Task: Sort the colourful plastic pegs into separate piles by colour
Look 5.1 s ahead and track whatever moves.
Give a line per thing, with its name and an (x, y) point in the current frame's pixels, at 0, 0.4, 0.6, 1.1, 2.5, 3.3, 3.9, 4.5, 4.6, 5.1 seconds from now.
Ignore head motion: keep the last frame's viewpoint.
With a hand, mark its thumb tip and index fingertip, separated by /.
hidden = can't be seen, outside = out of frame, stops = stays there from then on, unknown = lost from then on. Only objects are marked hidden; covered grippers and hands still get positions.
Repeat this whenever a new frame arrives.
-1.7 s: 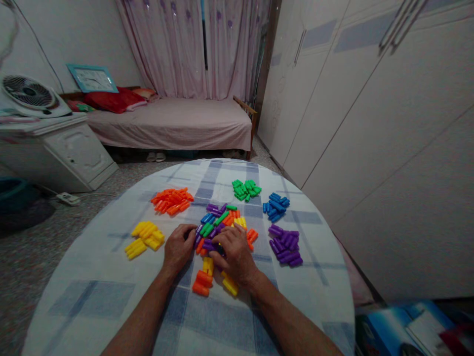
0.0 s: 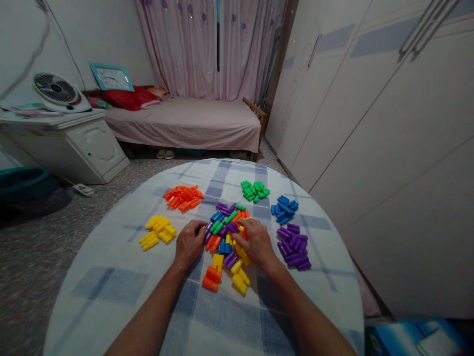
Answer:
purple plastic peg: (233, 228) (237, 226) (282, 216) (293, 226) (293, 227) hidden hidden hidden hidden hidden
purple plastic peg: (224, 209) (224, 209) (224, 209) (224, 209) (224, 209) (224, 209) (221, 207) (242, 219) (242, 225) (244, 229)
right hand: (235, 234)/(236, 224) (240, 228)/(238, 223) (282, 219)/(280, 213) (299, 227)/(296, 222) (298, 229)/(300, 224) (249, 213)/(247, 204) (224, 215)/(220, 204) (246, 227)/(239, 213) (248, 234)/(239, 220) (246, 236)/(242, 226)

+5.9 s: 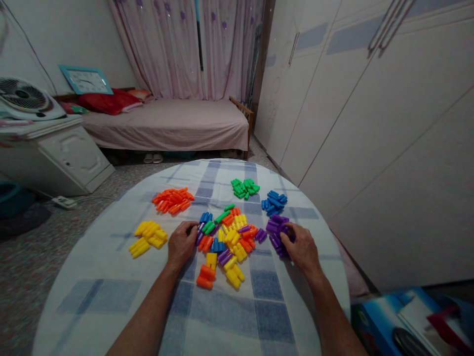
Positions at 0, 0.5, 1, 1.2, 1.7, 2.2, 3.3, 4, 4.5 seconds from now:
small purple plastic peg: (244, 229) (244, 229) (243, 230) (240, 229) (266, 215) hidden hidden hidden hidden
left hand: (196, 227)/(199, 225) (196, 227)/(199, 225) (196, 227)/(199, 225) (196, 227)/(199, 225) (196, 227)/(199, 225) (196, 227)/(199, 224) (220, 261)/(223, 255) (220, 259)/(223, 256) (218, 257)/(222, 254)
right hand: (284, 232)/(284, 225) (261, 239)/(258, 231) (244, 232)/(241, 226) (242, 231)/(240, 230) (269, 216)/(266, 214) (266, 223)/(261, 220) (247, 241)/(241, 233) (227, 263)/(221, 251) (231, 247)/(228, 248)

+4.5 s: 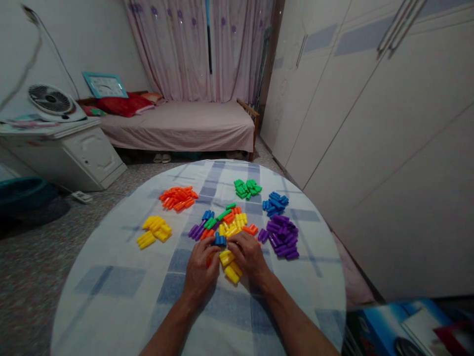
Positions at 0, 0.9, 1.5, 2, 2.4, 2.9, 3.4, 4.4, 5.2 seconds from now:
left hand: (218, 253)/(222, 250) (216, 253)/(221, 251) (203, 248)/(208, 243) (197, 248)/(202, 241) (200, 248)/(205, 242) (209, 237)/(208, 232) (203, 236)/(199, 224) (206, 224)/(206, 222) (239, 211)/(241, 211)
right hand: (230, 244)/(227, 245) (265, 231)/(262, 225) (251, 234)/(247, 225) (236, 234)/(234, 224) (247, 227)/(243, 220) (247, 228)/(243, 223) stops

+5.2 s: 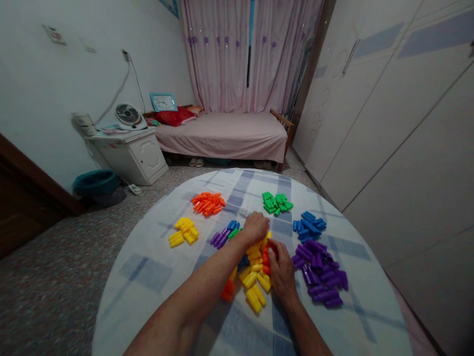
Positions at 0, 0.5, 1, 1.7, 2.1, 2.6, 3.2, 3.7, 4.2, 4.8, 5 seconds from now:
orange plastic peg: (258, 223) (256, 221) (243, 215) hidden hidden hidden hidden hidden hidden hidden hidden
orange plastic peg: (251, 234) (251, 234) (251, 234) (251, 234) (251, 233) (230, 206) stops
orange plastic peg: (229, 291) (229, 291) (229, 291) (229, 291) (229, 291) (229, 291) (229, 291) (229, 291) (225, 286) (220, 271) (208, 224)
left hand: (265, 226)/(267, 227) (257, 220)/(261, 217) (243, 211)/(243, 209) (249, 226)/(250, 226) (250, 238)/(255, 232) (233, 209)/(237, 203) (238, 212)/(240, 208) (235, 239)/(238, 234) (229, 289)/(229, 263) (225, 268)/(225, 264) (213, 222)/(212, 220)

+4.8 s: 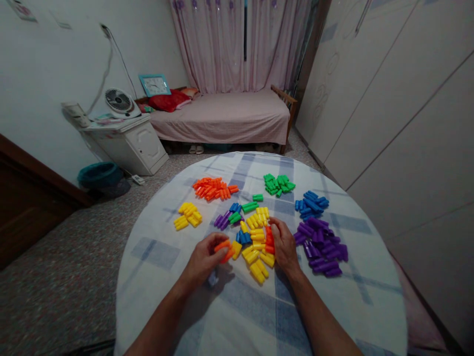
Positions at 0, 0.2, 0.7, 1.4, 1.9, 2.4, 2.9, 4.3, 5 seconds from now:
orange plastic peg: (224, 249) (210, 207) (211, 184) hidden hidden hidden hidden hidden hidden
orange plastic peg: (270, 232) (270, 232) (270, 232) (271, 236) (269, 232) (214, 184) hidden hidden hidden
yellow plastic peg: hidden hidden hidden hidden hidden (253, 222) (253, 222) (257, 219) (177, 219)
left hand: (228, 246)/(228, 243) (214, 206)/(214, 204) (214, 185)/(214, 180) (275, 244)/(276, 233) (265, 235)/(264, 232) (215, 186)/(216, 184) (227, 206)/(228, 201) (260, 226)/(259, 216) (180, 217)/(175, 212)
right hand: (274, 225)/(268, 221) (274, 226)/(268, 220) (274, 226)/(268, 220) (287, 225)/(276, 220) (283, 224)/(272, 221) (277, 224)/(270, 222) (276, 225)/(270, 222) stops

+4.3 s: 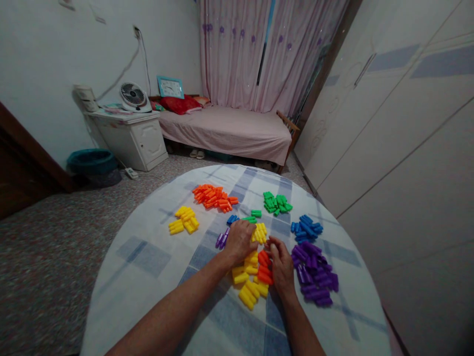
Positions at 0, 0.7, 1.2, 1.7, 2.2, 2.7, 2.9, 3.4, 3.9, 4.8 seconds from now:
yellow plastic peg: (254, 234) (174, 221) (173, 223) (173, 223) hidden hidden hidden hidden hidden hidden
yellow plastic peg: (261, 232) (261, 232) (263, 233) (251, 222) (175, 218) (172, 219) (172, 219) (172, 219) (172, 219) hidden
yellow plastic peg: (227, 265) (227, 265) (227, 265) (227, 265) (227, 265) (227, 265) (227, 261) (179, 232) (180, 234) hidden
yellow plastic peg: (240, 276) (240, 276) (240, 276) (240, 276) (240, 276) (240, 276) (240, 276) (240, 276) (240, 277) (169, 222)
left hand: (256, 242)/(256, 231) (177, 221)/(172, 215) (263, 241)/(265, 227) (256, 231)/(256, 213) (184, 220)/(177, 208) (227, 274)/(228, 253) (227, 268)/(230, 254) (181, 236)/(183, 225) (239, 286)/(245, 272) (182, 230)/(184, 223)

